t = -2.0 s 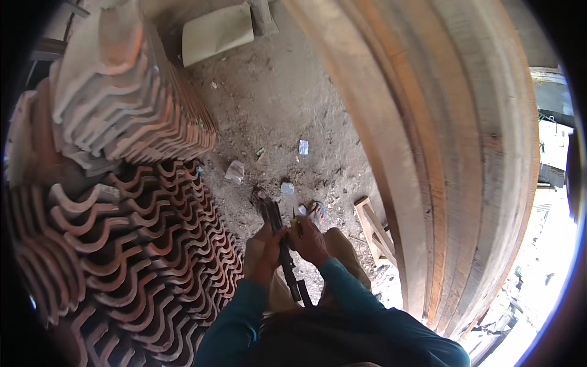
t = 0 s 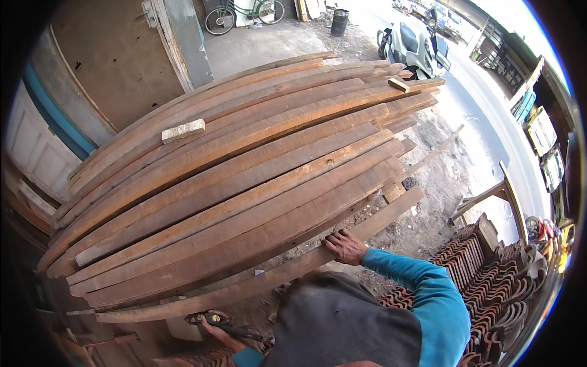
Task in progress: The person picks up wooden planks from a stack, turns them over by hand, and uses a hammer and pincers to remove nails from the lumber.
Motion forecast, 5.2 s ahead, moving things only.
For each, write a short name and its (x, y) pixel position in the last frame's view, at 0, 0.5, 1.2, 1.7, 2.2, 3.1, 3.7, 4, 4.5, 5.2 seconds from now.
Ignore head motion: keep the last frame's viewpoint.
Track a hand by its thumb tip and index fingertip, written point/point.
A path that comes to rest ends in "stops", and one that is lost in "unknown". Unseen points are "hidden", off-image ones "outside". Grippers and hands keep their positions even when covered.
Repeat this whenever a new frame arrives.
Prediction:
hammer, pry bar and yellow-handled pincers bunch: (220, 324) (225, 339) (169, 231) (177, 266) (213, 307) (346, 281) hidden hidden hidden hidden
long brown plank with pale scuffs: (284, 272) (229, 310) (178, 192) (196, 128) (262, 99) hidden hidden hidden hidden hidden
left hand: (201, 315)/(207, 311) (214, 338)/(218, 331) (150, 225)/(158, 216) (162, 263)/(162, 240) (196, 305)/(188, 284) (357, 280)/(346, 282) (395, 231)/(387, 232) (414, 206)/(407, 206) (411, 196)/(404, 196) (445, 187)/(442, 190)
right hand: (333, 254)/(324, 243) (360, 269)/(349, 251) (349, 185)/(335, 157) (309, 102)/(296, 85) (343, 155)/(338, 138) (416, 276)/(418, 277) (446, 238)/(443, 243) (458, 226)/(457, 232) (459, 230)/(457, 236) (473, 140)/(473, 142)

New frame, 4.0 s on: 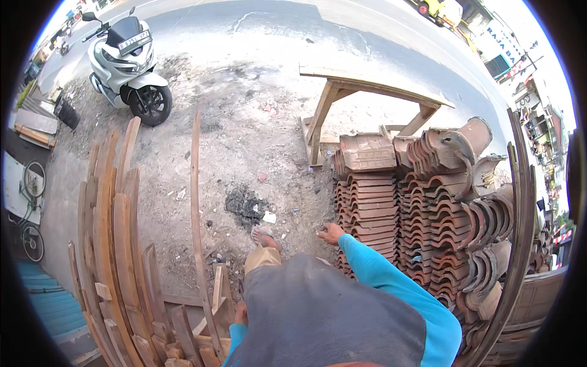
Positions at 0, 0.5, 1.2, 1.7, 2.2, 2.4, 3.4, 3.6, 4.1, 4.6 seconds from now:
hammer, pry bar and yellow-handled pincers bunch: hidden hidden hidden (259, 142) hidden hidden hidden hidden (99, 173) (69, 219)
left hand: (253, 285)/(249, 288) (241, 266)/(238, 271) (261, 190)/(263, 195) (262, 133)/(268, 138) (224, 101)/(231, 103) (204, 102)/(210, 103) (133, 119)/(138, 117) (121, 126)/(125, 123) (96, 166)/(100, 164) (66, 216)/(70, 215)
right hand: (319, 234)/(325, 230) (327, 216)/(331, 220) (240, 77)/(244, 76) (229, 75)/(232, 75) (152, 97)/(152, 97) (141, 105)/(142, 106) (96, 133)/(99, 132) (76, 153)/(78, 154) (77, 168)/(78, 167) (66, 215)/(66, 213)

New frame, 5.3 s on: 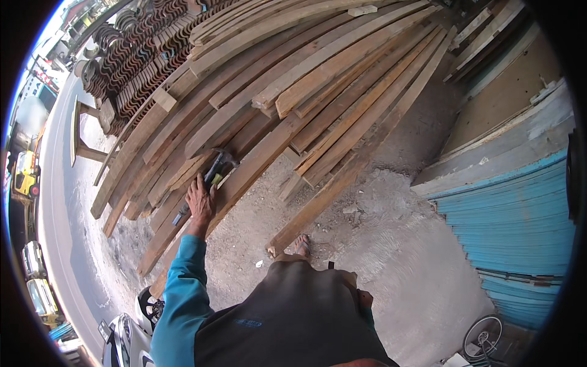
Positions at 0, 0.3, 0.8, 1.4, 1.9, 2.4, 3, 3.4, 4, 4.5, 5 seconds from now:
long brown plank with pale scuffs: (284, 26) (284, 26) (284, 26) (284, 26) (284, 26) (284, 26) (284, 26) (342, 16) (334, 16) (363, 14) (410, 74)
left hand: (216, 186)/(199, 172) (214, 186)/(199, 173) (270, 176)/(256, 160) (393, 146)/(390, 133) (400, 64)/(399, 57) (403, 61)/(401, 56) (349, 10)/(340, 0) (326, 21)/(314, 8) (328, 20)/(319, 7) (367, 15)/outside (411, 81)/(399, 64)
right hand: (356, 289)/(356, 294) (367, 271)/(367, 275) (392, 251)/(389, 258) (415, 195)/(416, 199) (436, 142)/(437, 146) (431, 131)/(432, 133) (450, 54)/(450, 56) (395, 10)/outside (385, 7)/outside (406, 4)/outside (437, 42)/(426, 32)

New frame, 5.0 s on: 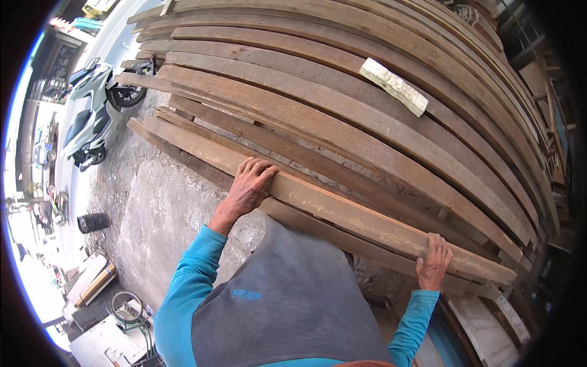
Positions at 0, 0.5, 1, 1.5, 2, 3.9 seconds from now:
long brown plank with pale scuffs: (335, 209) (329, 220) (330, 229) stops
short white wooden block: (393, 87) (393, 87) (393, 86) (474, 175) (436, 254) (432, 257)
long tan wooden plank: (344, 136) (344, 136) (344, 136) (380, 166) (399, 173) (408, 71)
left hand: (269, 195)/(279, 169) (279, 197)/(284, 168) (320, 140)/(320, 101) (298, 136)/(310, 108) (303, 137)/(305, 105) (340, 39)/(343, 21)
right hand: (424, 260)/(434, 234) (401, 258)/(415, 240) (397, 112)/(416, 92) (455, 196)/(470, 201) (419, 267)/(433, 272) (472, 118)/(479, 107)

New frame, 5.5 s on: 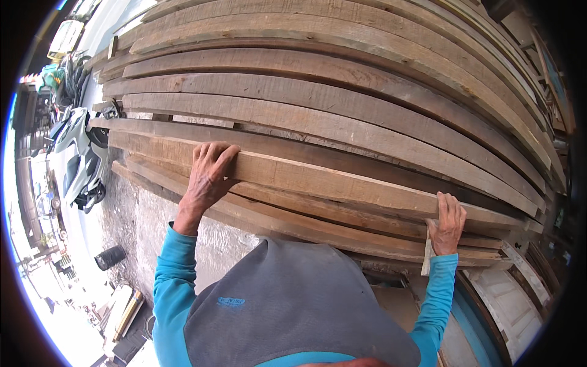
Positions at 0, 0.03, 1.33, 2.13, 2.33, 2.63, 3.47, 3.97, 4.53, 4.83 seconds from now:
long orange-brown wooden plank: (326, 183) (328, 181) (376, 66) stops
long light brown wooden plank: (339, 158) (339, 158) (339, 158) (334, 185) (318, 183) (305, 169) (371, 100) (374, 95) (331, 57) (331, 57)
left hand: (235, 180)/(237, 148) (235, 173)/(239, 140) (263, 158)/(267, 140) (248, 180)/(253, 156) (239, 182)/(245, 153) (236, 170)/(238, 139) (239, 88)/(253, 47) (247, 90)/(262, 64) (273, 137)/(271, 110) (275, 161)/(275, 137)
right hand: (429, 221)/(441, 193) (432, 224)/(445, 197) (406, 193)/(415, 177) (416, 217)/(426, 193) (428, 218)/(438, 193) (443, 219)/(455, 192) (468, 165)/(477, 129) (456, 148)/(462, 128) (392, 192)/(401, 176) (399, 191)/(408, 165)

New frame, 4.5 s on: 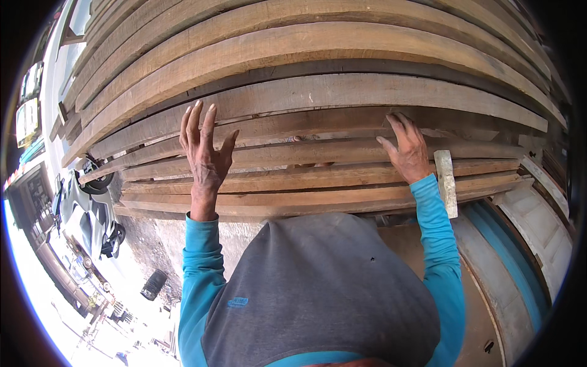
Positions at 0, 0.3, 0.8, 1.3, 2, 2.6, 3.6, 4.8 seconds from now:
long dark brown wooden plank: (312, 124) (311, 122) (296, 118) (297, 119) (315, 108) (300, 102) (206, 125) (206, 125)
left hand: (227, 130)/(209, 107) (245, 148)/(234, 125) (244, 142)/(232, 116) (240, 141)/(233, 119) (233, 139)/(224, 116) (232, 136)/(222, 114) (182, 192)/(172, 181) (106, 159)/(102, 161)
right hand: (382, 140)/(387, 119) (392, 132)/(393, 103) (400, 124)/(399, 96) (403, 131)/(401, 101) (387, 116)/(386, 96) (374, 120)/(382, 97) (327, 155)/(338, 147) (216, 191)/(221, 176)

